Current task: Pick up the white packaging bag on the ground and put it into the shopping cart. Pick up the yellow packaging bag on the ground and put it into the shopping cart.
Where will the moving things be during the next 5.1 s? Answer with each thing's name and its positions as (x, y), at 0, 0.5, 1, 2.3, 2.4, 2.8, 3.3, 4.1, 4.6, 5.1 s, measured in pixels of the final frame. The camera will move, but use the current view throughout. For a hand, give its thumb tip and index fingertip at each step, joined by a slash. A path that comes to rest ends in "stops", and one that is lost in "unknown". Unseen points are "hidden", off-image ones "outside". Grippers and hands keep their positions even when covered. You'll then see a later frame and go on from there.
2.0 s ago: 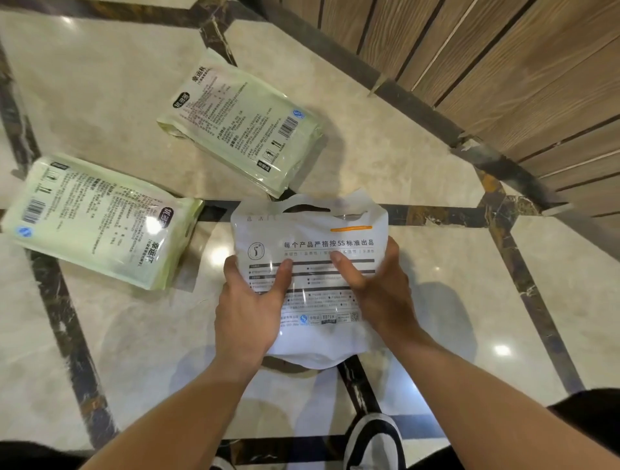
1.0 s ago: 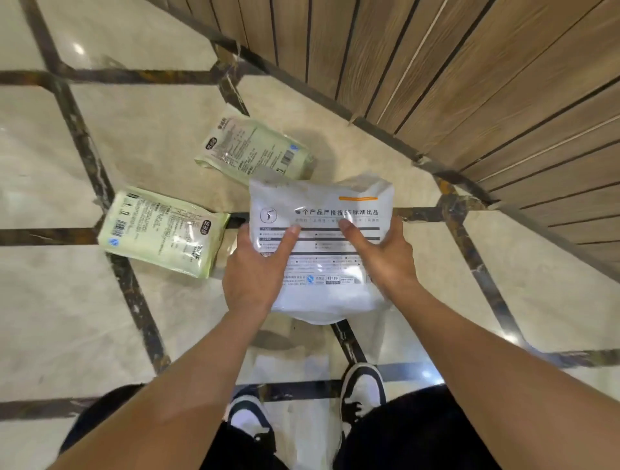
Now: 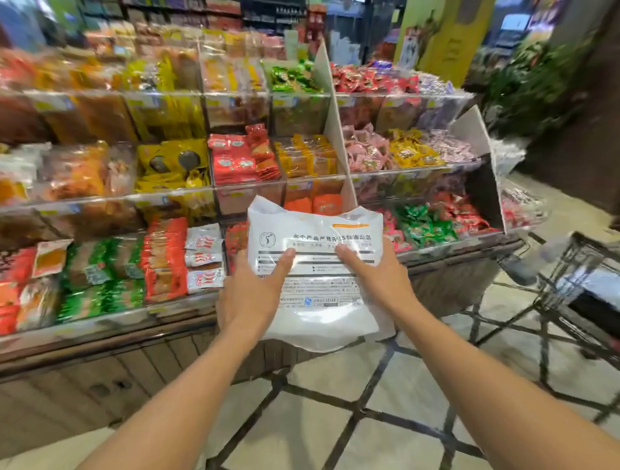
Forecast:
white packaging bag with orange stripe: (317, 273) outside outside outside outside outside outside outside outside outside
left hand: (289, 248)/(266, 252) outside/(570, 225) outside outside outside outside outside outside outside outside
right hand: (338, 244)/(359, 234) outside outside outside outside outside outside outside outside outside

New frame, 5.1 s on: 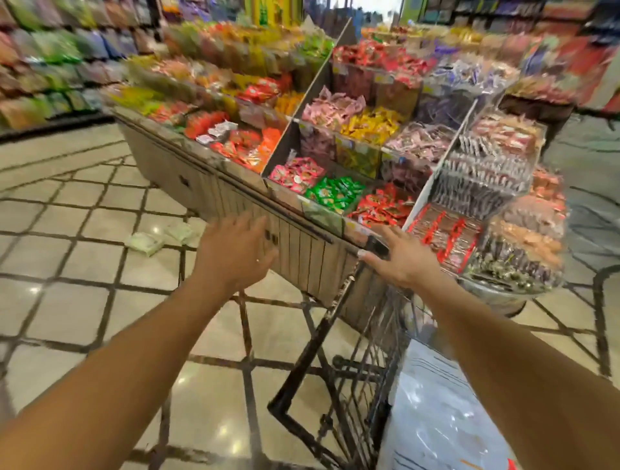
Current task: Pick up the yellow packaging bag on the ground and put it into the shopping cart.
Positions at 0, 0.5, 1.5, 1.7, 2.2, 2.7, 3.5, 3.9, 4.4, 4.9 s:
pale yellow packaging bag: (144, 242) (144, 242) (144, 242) (144, 242) (144, 242) (144, 242) (144, 242) (145, 241) (148, 238) (131, 227)
pale yellow packaging bag: (181, 233) (181, 233) (181, 233) (181, 233) (181, 233) (181, 233) (181, 233) (180, 233) (172, 233) (160, 224)
left hand: (279, 247)/(263, 214) outside (7, 131)/outside (14, 123)/outside (37, 105)/(28, 105) (76, 117)/(67, 116) (136, 229)/(127, 235) (145, 238)/(127, 246) (150, 232)/(141, 240) (135, 223)/(125, 226)
right hand: (357, 250)/(371, 222) (131, 182)/(156, 147) (80, 118)/(87, 100) (78, 111)/(86, 96) (85, 104)/(94, 94) (109, 115)/(117, 109) (162, 218)/(170, 214) (171, 228)/(188, 222) (161, 226)/(180, 224) (151, 215)/(170, 217)

